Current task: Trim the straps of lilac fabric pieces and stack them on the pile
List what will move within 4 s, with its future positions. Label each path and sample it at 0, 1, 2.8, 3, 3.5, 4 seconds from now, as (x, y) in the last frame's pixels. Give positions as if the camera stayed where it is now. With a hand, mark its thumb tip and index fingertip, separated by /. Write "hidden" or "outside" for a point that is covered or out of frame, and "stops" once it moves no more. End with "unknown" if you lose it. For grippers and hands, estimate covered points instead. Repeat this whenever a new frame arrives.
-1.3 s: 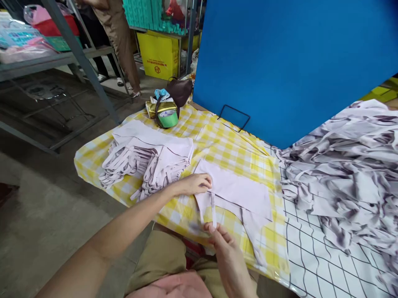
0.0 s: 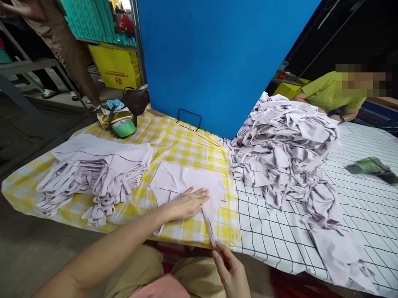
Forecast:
lilac fabric piece with straps: (187, 185) (196, 185) (107, 152) stops
lilac fabric piece with straps: hidden hidden hidden (284, 157) (215, 181) (180, 199)
left hand: (202, 207)/(212, 200) (166, 170)/(166, 172) (130, 150)/(130, 136) (165, 172)/(170, 160) (190, 188)/(197, 193) (162, 188)/(164, 192)
right hand: (215, 250)/(213, 243) (223, 175)/(224, 172) (249, 169)/(249, 162) (275, 164)/(278, 160) (196, 196)/(192, 201) (200, 190)/(194, 186)

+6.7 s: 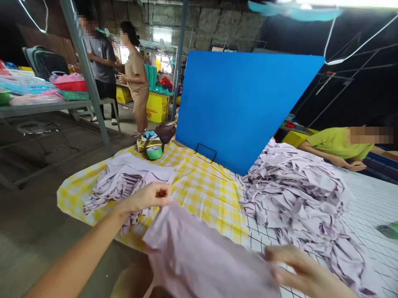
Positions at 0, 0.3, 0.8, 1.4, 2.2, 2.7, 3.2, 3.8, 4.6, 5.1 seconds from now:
lilac fabric piece with straps: (205, 258) (204, 239) (203, 216) (203, 216) (201, 216) (201, 215) (203, 215) stops
left hand: (171, 203)/(163, 204) (179, 200)/(178, 201) (183, 195)/(189, 186) (180, 206)/(184, 199) (215, 249)/(221, 231) (214, 249)/(220, 232) (222, 260)/(230, 245) (240, 290)/(245, 282) (234, 279)/(239, 278) (231, 282)/(240, 277)
right hand: (257, 259)/(270, 271) (233, 224)/(238, 229) (229, 210)/(227, 200) (223, 235)/(223, 221) (217, 294)/(213, 292) unknown

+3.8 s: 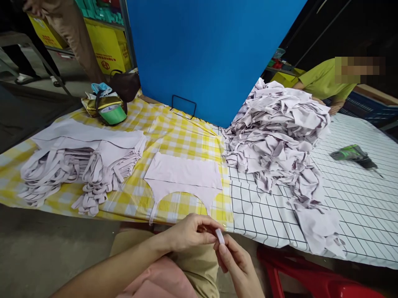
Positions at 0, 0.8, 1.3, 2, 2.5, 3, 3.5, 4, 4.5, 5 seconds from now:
left hand: (221, 240)/(226, 229) (216, 230)/(221, 227) (213, 232)/(221, 226) (212, 230)/(218, 227) (209, 222)/(215, 227) (204, 221)/(211, 222) (203, 213)/(203, 221) (197, 186)/(199, 184) (199, 181)/(200, 182) (199, 181)/(198, 182)
right hand: (218, 245)/(217, 258) (220, 239)/(217, 253) (218, 238)/(216, 253) (217, 237)/(214, 252) (217, 238)/(213, 253) (211, 233)/(217, 220) (207, 219)/(205, 219) (208, 188)/(206, 191) (203, 178)/(202, 183) (200, 177)/(198, 181)

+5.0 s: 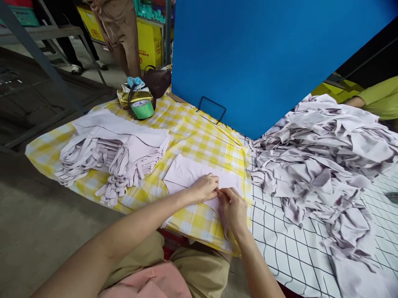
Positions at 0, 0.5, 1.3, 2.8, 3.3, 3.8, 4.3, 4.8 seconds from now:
left hand: (218, 193)/(216, 194) (218, 192)/(216, 195) (210, 197)/(217, 201) (176, 190)/(188, 180) unknown
right hand: (221, 191)/(217, 193) (224, 193)/(219, 195) (228, 238)/(229, 229) unknown

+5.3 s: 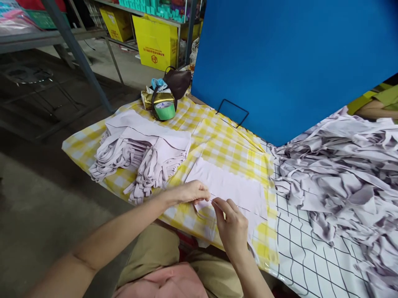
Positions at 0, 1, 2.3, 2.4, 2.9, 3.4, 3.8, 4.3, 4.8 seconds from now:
lilac fabric piece with straps: (226, 190) (229, 189) (231, 191) (230, 192) (230, 192) (226, 189) (224, 190) (230, 182) (242, 177)
left hand: (211, 197)/(205, 201) (213, 186)/(212, 188) (205, 185)/(207, 191) (205, 186)/(207, 191) (201, 180)/(208, 178) (199, 175)/(202, 161) (201, 166)/(197, 166) (204, 159)/(204, 158) (220, 153)/(212, 153)
right hand: (216, 203)/(212, 201) (219, 189)/(214, 193) (205, 233)/(205, 224) (200, 246)/(198, 235) (223, 248)/(216, 243) (262, 196)/(261, 188) (258, 189)/(263, 194) (264, 183)/(271, 188) (284, 181)/(278, 185)

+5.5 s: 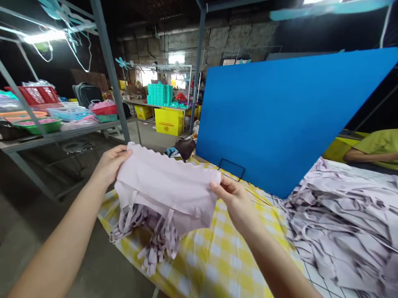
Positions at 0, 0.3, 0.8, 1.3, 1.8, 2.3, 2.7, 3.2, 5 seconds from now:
lilac fabric piece with straps: (165, 185) (166, 193) (171, 192) stops
lilac fabric piece with straps: hidden hidden hidden hidden (276, 280) (256, 264) (236, 257) (249, 273) outside
left hand: (135, 153)/(132, 151) (149, 170)/(148, 171) unknown
right hand: (210, 181)/(205, 182) (190, 188)/(192, 194) (206, 208)/(208, 200) (377, 273)/(370, 274) (262, 267)/(256, 274) (272, 235)/(270, 239) (247, 296)/(246, 282) outside/(285, 289) unknown

